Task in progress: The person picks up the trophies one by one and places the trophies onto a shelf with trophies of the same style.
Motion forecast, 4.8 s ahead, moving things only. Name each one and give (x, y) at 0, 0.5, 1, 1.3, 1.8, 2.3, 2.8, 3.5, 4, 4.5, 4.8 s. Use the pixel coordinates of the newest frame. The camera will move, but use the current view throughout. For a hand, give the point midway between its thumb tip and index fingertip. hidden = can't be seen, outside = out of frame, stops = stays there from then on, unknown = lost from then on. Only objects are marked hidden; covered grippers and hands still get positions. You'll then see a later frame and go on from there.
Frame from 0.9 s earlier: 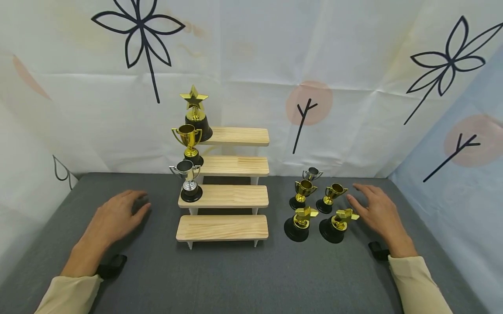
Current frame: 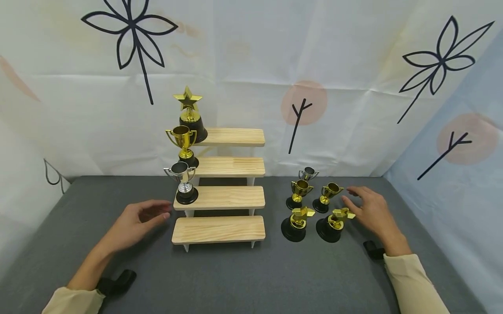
gold star trophy with black base: (335, 223) (335, 223) (335, 223) (335, 223) (335, 223) (335, 223) (335, 223) (334, 223) (344, 214) (349, 205) (347, 196)
left hand: (169, 211) (173, 219) (175, 231) stops
right hand: (346, 195) (345, 195) (344, 195) (343, 195) (346, 190) (356, 192) (346, 212) (340, 216) (352, 208) (359, 196) (359, 187)

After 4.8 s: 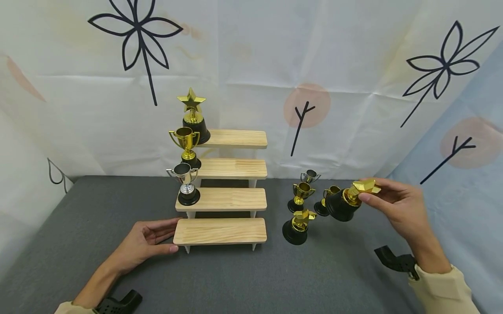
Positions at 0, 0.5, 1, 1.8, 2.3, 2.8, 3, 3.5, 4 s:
gold star trophy with black base: (350, 199) (342, 184) (324, 170) (293, 148) (276, 139) (262, 126) (256, 125) (246, 121) (242, 120)
right hand: (361, 190) (355, 174) (334, 158) (301, 134) (280, 122) (263, 111) (255, 109) (244, 105) (240, 105)

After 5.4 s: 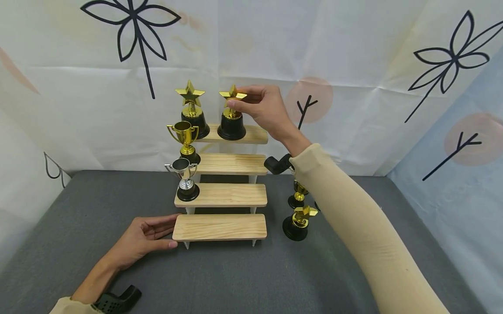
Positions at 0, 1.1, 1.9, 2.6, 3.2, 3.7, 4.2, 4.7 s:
right hand: (228, 97) (221, 97) (220, 97) (220, 97) (230, 95) (244, 97) (259, 107) (273, 120)

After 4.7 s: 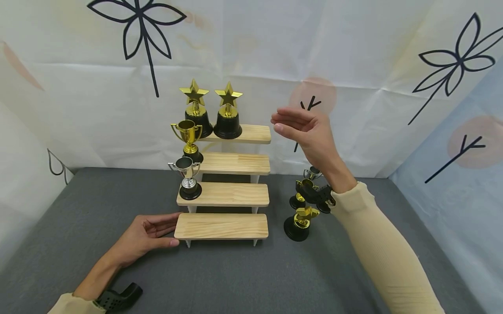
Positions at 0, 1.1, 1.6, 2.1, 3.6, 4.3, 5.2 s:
right hand: (276, 120) (292, 163) (299, 179) (307, 190) (306, 209) (304, 213) (302, 216)

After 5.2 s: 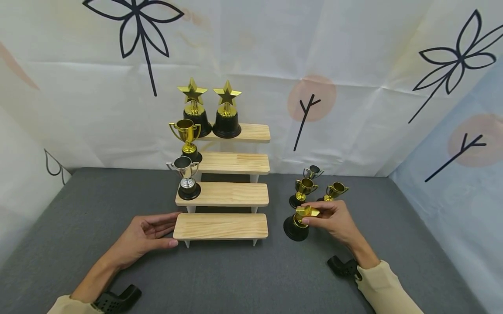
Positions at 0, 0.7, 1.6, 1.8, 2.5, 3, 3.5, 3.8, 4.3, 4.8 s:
gold star trophy with black base: (300, 221) (302, 220) (305, 214) (307, 213) (307, 210) (299, 197) (294, 183) (292, 175) (289, 163) (279, 151)
right hand: (302, 216) (304, 213) (310, 206) (312, 204) (312, 201) (306, 188) (300, 173) (297, 165) (294, 152) (281, 138)

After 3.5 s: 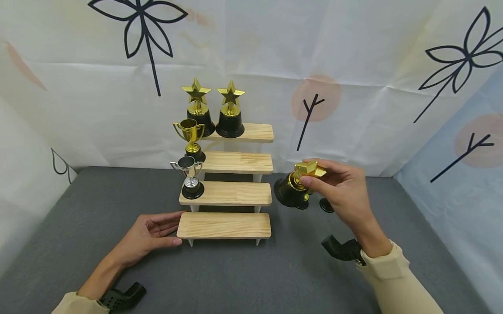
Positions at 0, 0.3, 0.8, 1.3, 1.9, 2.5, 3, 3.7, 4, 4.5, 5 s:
gold star trophy with black base: (297, 183) (295, 175) (292, 163) (282, 151) (275, 136) (269, 127) (264, 124) (262, 122) (262, 121) (262, 117) (262, 116)
right hand: (303, 173) (301, 165) (297, 152) (284, 137) (275, 121) (268, 112) (262, 109) (259, 106) (259, 104) (259, 101) (260, 99)

